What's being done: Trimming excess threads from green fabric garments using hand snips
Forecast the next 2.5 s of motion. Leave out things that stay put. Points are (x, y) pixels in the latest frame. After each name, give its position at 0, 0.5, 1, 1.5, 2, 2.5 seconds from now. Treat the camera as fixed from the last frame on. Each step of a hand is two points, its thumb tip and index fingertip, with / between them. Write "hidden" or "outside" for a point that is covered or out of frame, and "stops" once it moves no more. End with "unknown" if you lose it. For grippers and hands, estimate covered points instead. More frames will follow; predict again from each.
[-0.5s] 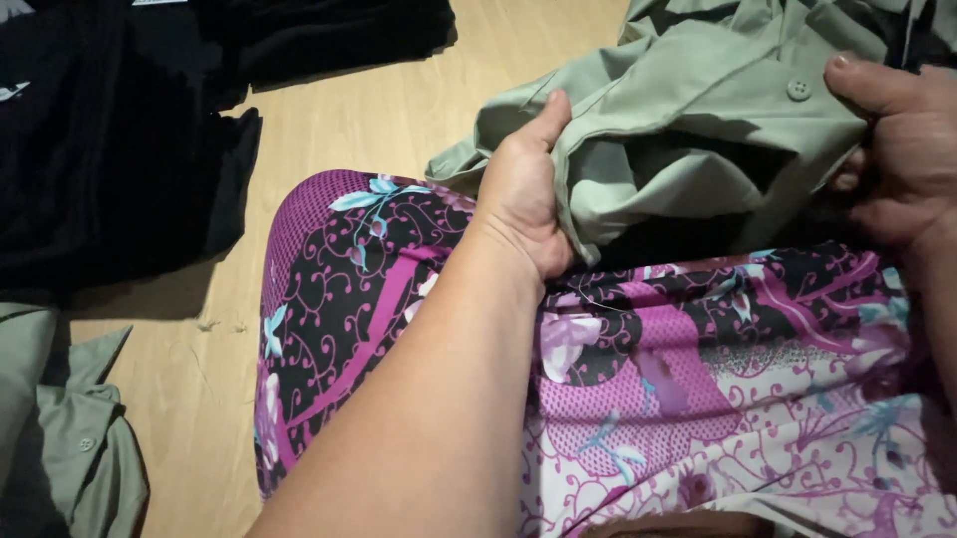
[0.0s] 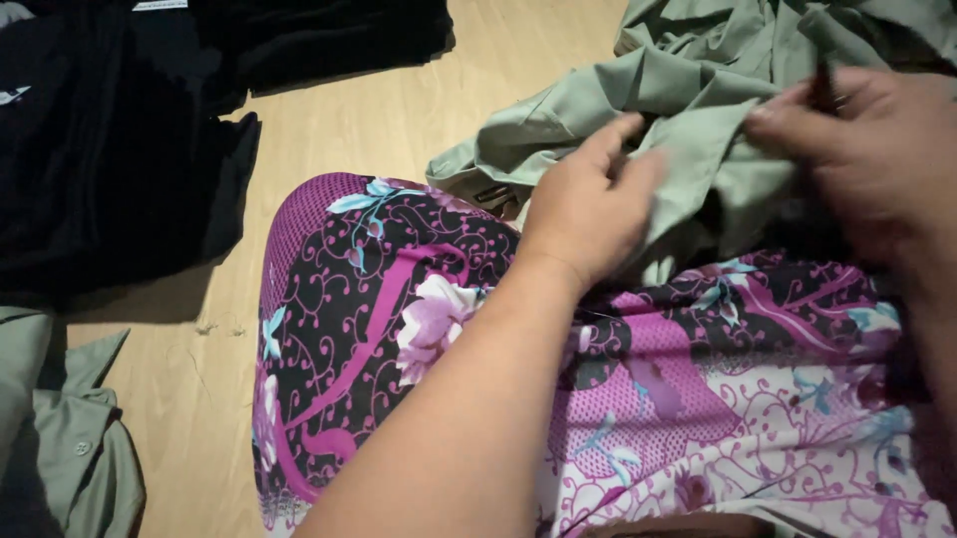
green button-up shirt: (673, 157) (647, 149) (653, 146) (654, 145) (641, 160) (642, 136)
black thread snips: (825, 90) (722, 140) (783, 111) (840, 84) (770, 87) (625, 153)
left hand: (656, 167)/(639, 117) (663, 190)/(643, 194) (535, 129)/(527, 135) (525, 125)/(524, 128) (587, 145)/(589, 143) (658, 152)/(648, 203)
right hand: (745, 118)/(761, 120) (670, 171)/(675, 171) (785, 122)/(787, 122) (783, 102)/(795, 114) (726, 107)/(742, 89) (660, 199)/(648, 121)

